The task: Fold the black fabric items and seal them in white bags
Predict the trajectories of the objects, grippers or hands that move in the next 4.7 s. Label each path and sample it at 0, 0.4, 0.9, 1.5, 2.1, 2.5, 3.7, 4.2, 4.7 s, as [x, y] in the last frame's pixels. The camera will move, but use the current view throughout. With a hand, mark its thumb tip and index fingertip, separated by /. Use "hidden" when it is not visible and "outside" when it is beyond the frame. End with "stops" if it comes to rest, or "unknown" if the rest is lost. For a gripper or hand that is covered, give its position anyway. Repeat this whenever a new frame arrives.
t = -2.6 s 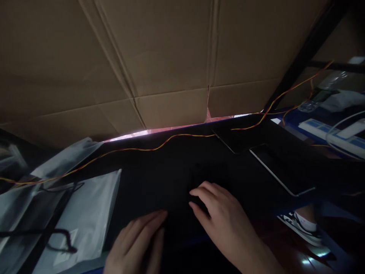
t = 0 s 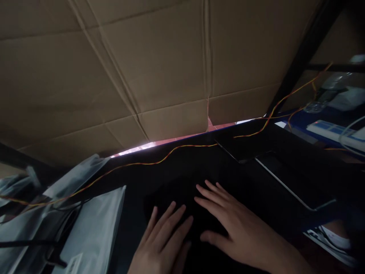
black fabric item: [188, 221] [192, 226] [191, 228] [188, 226] [197, 235] [204, 244] [205, 220] [199, 219] [196, 222]
left hand: [176, 236]/[187, 210] [180, 246]/[180, 205] [169, 229]/[170, 195] [160, 197]/[164, 178] [159, 250]/[170, 224] unknown
right hand: [200, 236]/[193, 198] [203, 210]/[199, 183] [220, 266]/[200, 196] [202, 198]/[192, 178] [232, 212]/[219, 198] [257, 238]/[251, 231] [246, 184]/[250, 184] [230, 215]/[219, 207] [217, 216]/[203, 194]

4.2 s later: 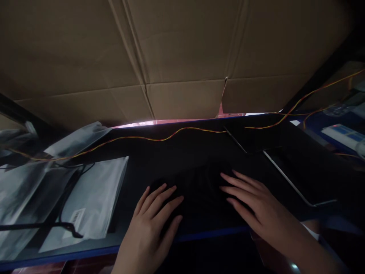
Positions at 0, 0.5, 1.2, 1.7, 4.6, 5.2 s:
black fabric item: [200, 196] [197, 199] [202, 198] [190, 194] [217, 225] [200, 223]
white translucent zip bag: [91, 202] [91, 202] [91, 202] [91, 202] [157, 199] [168, 199]
left hand: [175, 214]/[185, 196] [174, 214]/[184, 197] [160, 209]/[168, 194] [167, 213]/[174, 196] [138, 218]/[152, 206] [168, 215]/[180, 210]
right hand: [232, 198]/[220, 189] [218, 196]/[207, 175] [248, 185]/[256, 189] [179, 215]/[162, 210] [243, 238]/[220, 218] [198, 236]/[183, 222]

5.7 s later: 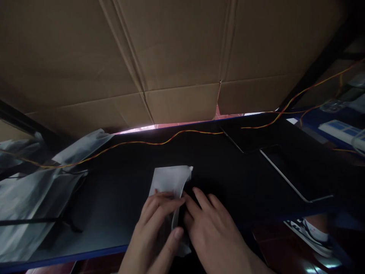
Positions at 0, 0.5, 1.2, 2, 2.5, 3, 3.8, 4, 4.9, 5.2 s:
black fabric item: [197, 217] [194, 217] [192, 216] [182, 227] [181, 227] [181, 227] [178, 223] [178, 222] [184, 222] hidden
white translucent zip bag: [167, 207] [164, 212] [166, 214] [167, 219] [177, 223] [170, 224] [161, 219] [165, 218] [170, 220] [175, 220]
left hand: [180, 227]/[184, 199] outside/[186, 197] outside/[189, 201] [170, 254]/[175, 195] [177, 268]/[181, 197] [174, 232]/[174, 188] [173, 240]/[174, 192] [178, 247]/[178, 193] [181, 241]/[183, 192] [191, 227]/[192, 189]
right hand: [182, 225]/[180, 209] [168, 240]/[165, 217] [162, 233]/[160, 202] [172, 255]/[161, 238] [149, 261]/[144, 235] [189, 246]/[183, 216] [193, 212]/[183, 201] [185, 215]/[175, 206] [195, 239]/[191, 246] [205, 193]/[200, 190]

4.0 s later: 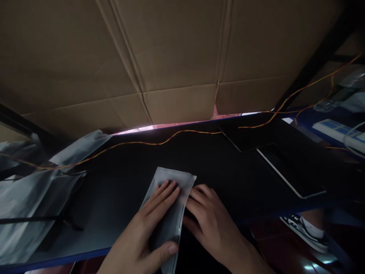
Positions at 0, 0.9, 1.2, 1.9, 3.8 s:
white translucent zip bag: [164, 217] [169, 219] [174, 218] [176, 217] [99, 199]
left hand: [177, 244]/[177, 192] [181, 239]/[181, 191] [190, 225]/[190, 188] [176, 164]/[180, 175] [147, 211]/[154, 192]
right hand: [184, 214]/[174, 205] [194, 236]/[190, 243] [203, 192]/[198, 188] [187, 179]/[190, 184] [224, 179]/[222, 184]

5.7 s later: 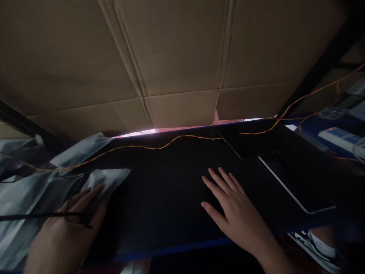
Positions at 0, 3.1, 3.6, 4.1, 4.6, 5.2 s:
black fabric item: hidden [201, 200] [207, 197] [190, 202] [187, 211] [181, 212]

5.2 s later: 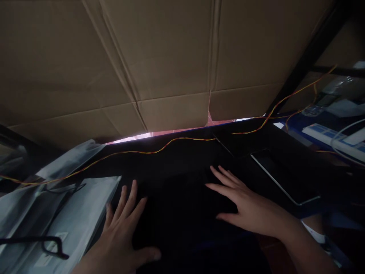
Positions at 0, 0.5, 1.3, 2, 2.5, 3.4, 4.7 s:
black fabric item: [180, 215] [191, 217] [188, 210] [192, 205] [185, 204] [189, 204] [202, 202]
left hand: [151, 235]/[148, 193] [173, 236]/[173, 212] [179, 205]/[174, 176] [177, 250]/[175, 197] [150, 164]/[160, 157] [136, 236]/[143, 218] [153, 217]/[159, 194]
right hand: [217, 214]/[206, 186] [227, 251]/[209, 188] [197, 202]/[193, 174] [233, 203]/[222, 178] [198, 156]/[191, 156] [236, 202]/[227, 200] [255, 180]/[262, 184]

